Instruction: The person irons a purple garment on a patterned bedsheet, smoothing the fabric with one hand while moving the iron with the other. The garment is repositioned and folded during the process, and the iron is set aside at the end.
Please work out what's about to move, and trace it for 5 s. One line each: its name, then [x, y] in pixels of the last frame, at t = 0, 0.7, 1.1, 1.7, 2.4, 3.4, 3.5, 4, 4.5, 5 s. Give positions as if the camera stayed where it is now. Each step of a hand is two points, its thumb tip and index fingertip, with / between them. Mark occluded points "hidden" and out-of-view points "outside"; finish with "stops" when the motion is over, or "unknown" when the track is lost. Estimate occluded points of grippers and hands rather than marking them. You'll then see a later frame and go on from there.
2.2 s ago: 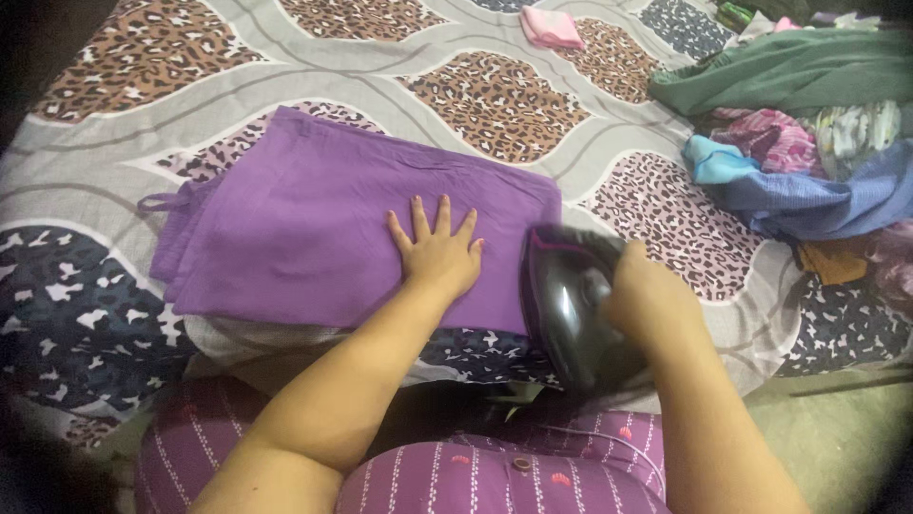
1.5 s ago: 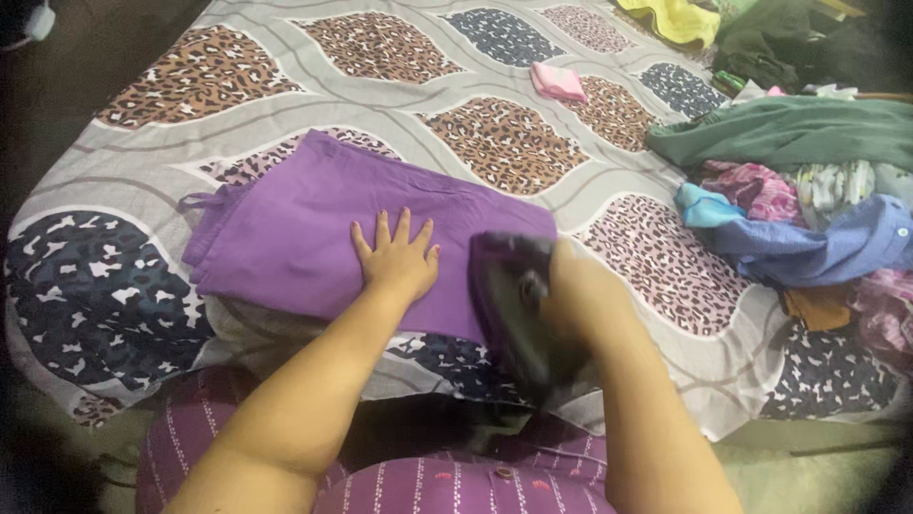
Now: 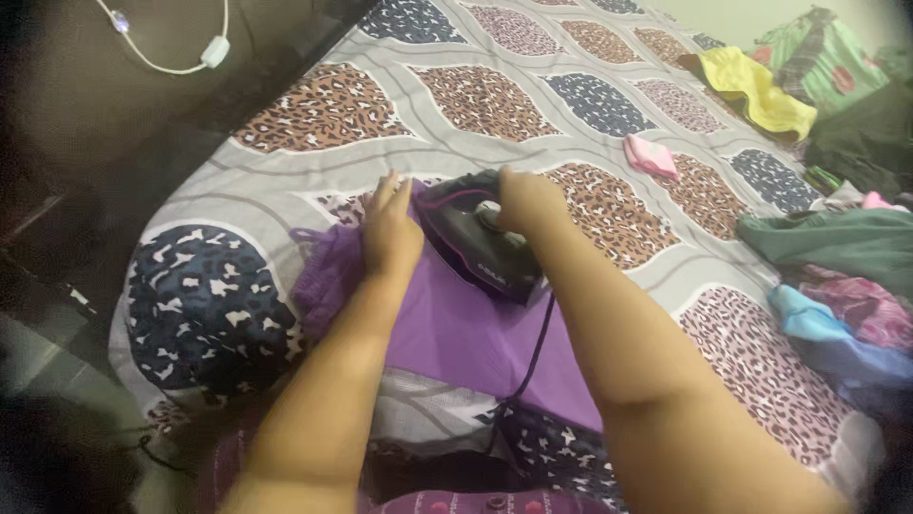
black and pink iron: [479, 237] [604, 304] [495, 219] [548, 320] [377, 307] [424, 321] [446, 325] [527, 299] [433, 224] [578, 356]
left hand: [405, 215]/[410, 185] [421, 295]/[417, 256] [423, 292]/[420, 254] [393, 274]/[388, 234] [250, 215]/[206, 165] [329, 212]/[304, 181] [328, 209]/[308, 179] [367, 244]/[341, 202] [359, 248]/[338, 204] [426, 287]/[409, 251]
right hand: [489, 216]/[510, 185] [633, 277]/[634, 253] [530, 197]/[534, 178] [584, 298]/[583, 271] [415, 284]/[410, 258] [461, 301]/[456, 277] [489, 313]/[488, 286] [562, 280]/[567, 257] [446, 208]/[464, 185] [618, 330]/[619, 306]

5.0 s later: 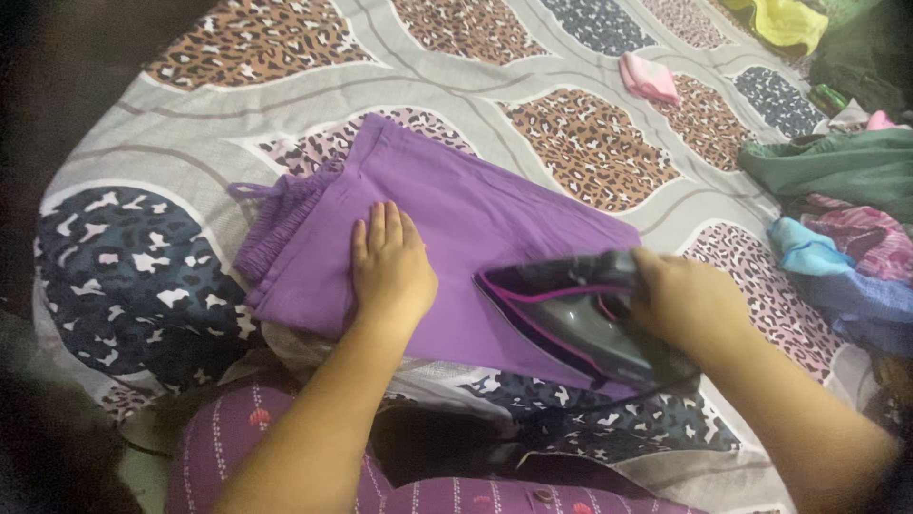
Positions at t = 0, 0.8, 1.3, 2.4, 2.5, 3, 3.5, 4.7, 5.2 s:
black and pink iron: [588, 318] [452, 195] [675, 350] [611, 299] [639, 319] [580, 199] [771, 337] [870, 416] outside
purple trousers: [439, 254] [439, 254] [439, 254] [439, 254] [439, 254] [439, 254] [439, 254] [439, 254] [548, 304]
left hand: [421, 250]/[399, 210] [379, 201]/[333, 170] [455, 236]/[412, 188] [505, 289]/[476, 230] [510, 288]/[481, 230] [512, 293]/[486, 237] [505, 291]/[480, 235] [507, 289]/[477, 242] [439, 258]/[439, 261]
right hand: [632, 291]/[633, 264] [472, 165]/[488, 146] [692, 302]/[701, 296] [632, 262]/[657, 253] [672, 292]/[692, 283] [597, 169]/[611, 159] [682, 307]/[720, 302] [776, 336]/[792, 318] [659, 317]/[687, 302]

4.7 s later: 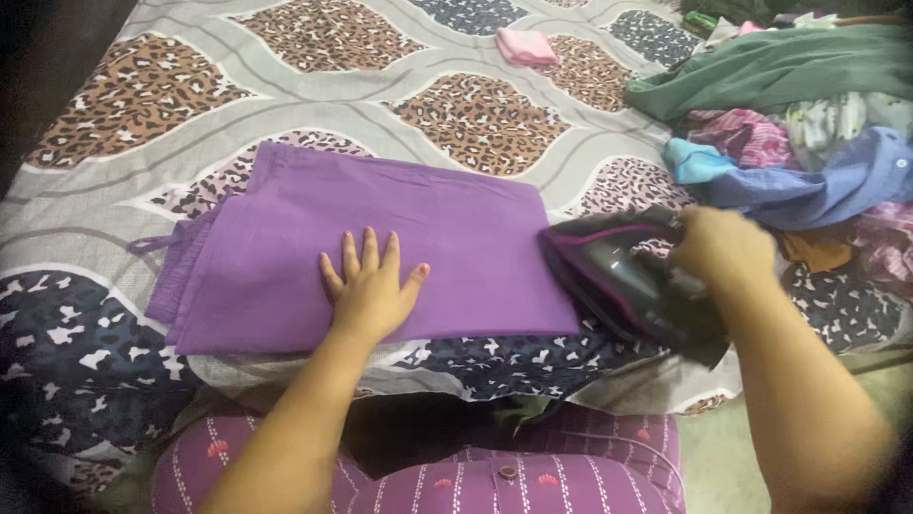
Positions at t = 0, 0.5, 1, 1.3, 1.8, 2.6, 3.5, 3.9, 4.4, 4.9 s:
black and pink iron: [636, 280] [733, 278] [733, 278] [733, 278] [733, 278] [656, 239] [333, 267] [464, 262] [388, 222] [392, 235]
purple trousers: [364, 254] [385, 255] [350, 314] [458, 363] [432, 245] [404, 284] [395, 291] [384, 275] [392, 282] [406, 286]
left hand: [425, 270]/[391, 235] [340, 256]/[357, 261] [325, 273]/[355, 284] [282, 280]/[328, 278] [234, 217]/[279, 216] [177, 202]/[162, 201] [259, 286]/[201, 196] [253, 263]/[164, 196] [295, 283]/[221, 214] [250, 275]/[201, 240]
right hand: [676, 249]/[688, 229] [585, 262]/[607, 241] [598, 380]/[564, 382] [710, 379]/[678, 349] [653, 177]/[649, 172] [618, 273]/[638, 265] [406, 242]/[409, 220] [523, 237]/[529, 217] [439, 210]/[456, 189] [446, 211]/[449, 195]

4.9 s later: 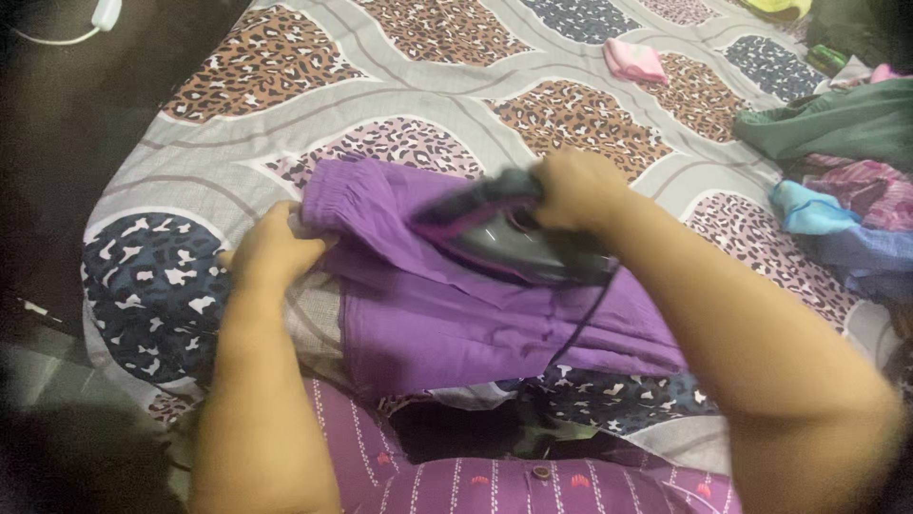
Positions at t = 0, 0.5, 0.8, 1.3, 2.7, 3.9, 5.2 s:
black and pink iron: [511, 231] [566, 279] [509, 269] [533, 306] [503, 230] [509, 218] [574, 203]
purple trousers: [482, 283] [479, 271] [470, 267] [463, 265] stops
left hand: [336, 246]/[295, 205] [338, 207]/[309, 177] [290, 195]/[258, 167] [430, 219]/[428, 179] [398, 276]/[418, 274] [446, 249]/[422, 207] [480, 269]/[480, 229]
right hand: [539, 214]/[544, 198] [617, 265]/[617, 244] [547, 259]/[550, 236] [562, 291]/[561, 264] [525, 227]/[548, 209] [520, 208]/[551, 201] [581, 188]/[606, 180]

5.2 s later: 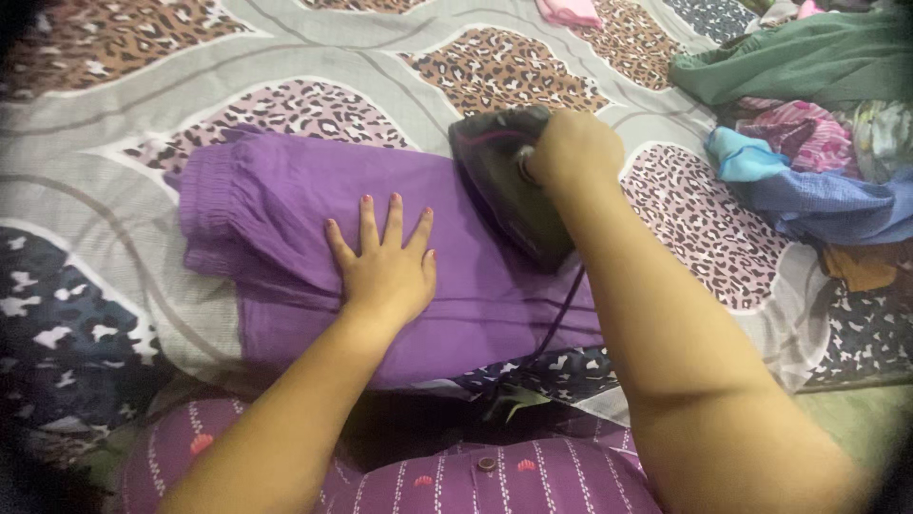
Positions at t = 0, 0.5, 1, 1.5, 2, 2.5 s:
black and pink iron: [519, 183] [623, 296] [606, 212] [608, 274] [445, 187] [405, 192]
left hand: [429, 256]/[427, 212] [433, 260]/[415, 211] [434, 254]/[417, 205] [418, 257]/[391, 209] [392, 233]/[333, 187] [321, 179]/[266, 144]
right hand: [533, 159]/[559, 148] [632, 271]/[674, 265] [620, 195]/[664, 183] [646, 254]/[648, 234] [458, 172]/[486, 147] [426, 180]/[441, 158]

